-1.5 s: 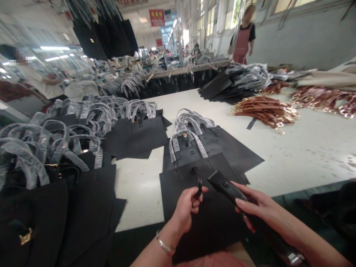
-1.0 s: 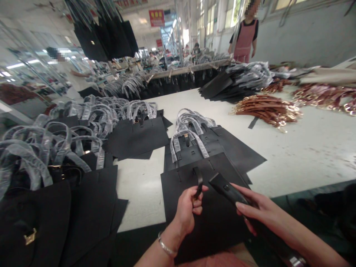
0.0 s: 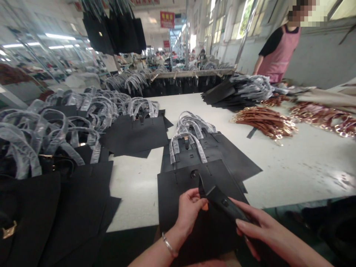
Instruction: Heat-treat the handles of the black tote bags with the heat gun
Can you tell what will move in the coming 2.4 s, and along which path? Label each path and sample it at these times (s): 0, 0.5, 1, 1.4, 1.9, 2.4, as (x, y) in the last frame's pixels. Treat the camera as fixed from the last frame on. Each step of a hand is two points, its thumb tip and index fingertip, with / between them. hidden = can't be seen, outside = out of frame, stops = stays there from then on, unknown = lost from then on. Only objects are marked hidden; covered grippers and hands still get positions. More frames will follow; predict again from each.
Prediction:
black heat gun with hose: (234, 213) (232, 211) (233, 201) (207, 198) (198, 185) (267, 205)
black tote bag panel with wrapped handle and gold buckle: (197, 211) (199, 211) (200, 209) (195, 205) (177, 196) (154, 175)
left hand: (211, 200)/(207, 193) (209, 200)/(208, 194) (174, 182)/(168, 172) (168, 181)/(167, 175) (154, 170)/(156, 164) (169, 132)/(166, 130)
right hand: (234, 219)/(225, 199) (229, 207)/(223, 194) (228, 199)/(228, 187) (203, 205)/(201, 185) (198, 192)/(193, 170) (269, 203)/(259, 188)

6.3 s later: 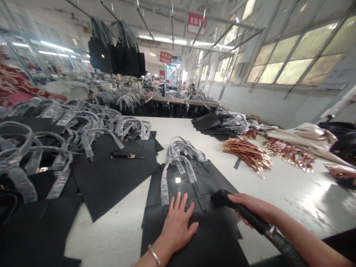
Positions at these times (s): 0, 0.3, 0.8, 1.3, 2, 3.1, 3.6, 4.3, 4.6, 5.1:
black heat gun with hose: (242, 211) (233, 203) (209, 204) (201, 223) (187, 225) (165, 212) (189, 214) (214, 216) (215, 216) (217, 226)
black tote bag panel with wrapped handle and gold buckle: (192, 234) (192, 234) (192, 234) (192, 234) (192, 234) (192, 234) (192, 234) (185, 227) (186, 242) (187, 266)
left hand: (198, 224)/(196, 204) (197, 225)/(195, 204) (195, 232)/(195, 227) (186, 248)/(190, 239) (164, 231)/(165, 202) (168, 246)/(172, 242) (183, 195)/(184, 196) (170, 188)/(170, 190) (167, 206)/(174, 204) (176, 222)/(171, 219)
right hand: (226, 192)/(229, 201) (221, 187)/(221, 191) (200, 195)/(199, 197) (188, 212)/(187, 206) (173, 216)/(172, 215) (151, 202)/(154, 199) unknown

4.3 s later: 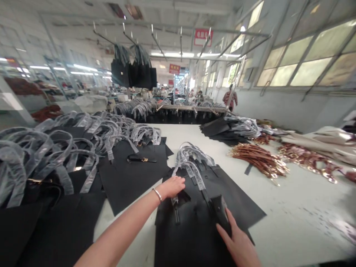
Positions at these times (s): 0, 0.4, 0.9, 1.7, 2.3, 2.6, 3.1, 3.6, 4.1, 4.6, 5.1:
black heat gun with hose: (224, 219) (225, 219) (227, 229) (219, 252) (230, 266) (228, 250) (227, 261) (208, 243) (203, 236) (184, 225) (188, 199)
black tote bag panel with wrapped handle and gold buckle: (195, 226) (194, 234) (195, 256) outside outside outside outside outside (204, 260) (202, 246) (200, 258)
left hand: (180, 190)/(181, 191) (178, 204)/(184, 203) (187, 221)/(182, 218) (191, 244)/(193, 228) (200, 241)/(195, 226) (198, 240)/(189, 223) (197, 242)/(188, 220) (191, 260)/(195, 250) (192, 261)/(193, 251) (193, 260)/(192, 252) (187, 245)/(182, 230)
right hand: (220, 223)/(227, 209) (222, 221)/(227, 209) (221, 228)/(224, 213) (208, 249)/(201, 226) (219, 266)/(210, 237) (218, 250)/(213, 225) (213, 255)/(206, 229) (191, 237)/(189, 231) (183, 228)/(187, 229) (163, 221)/(168, 222) (173, 195)/(178, 196)

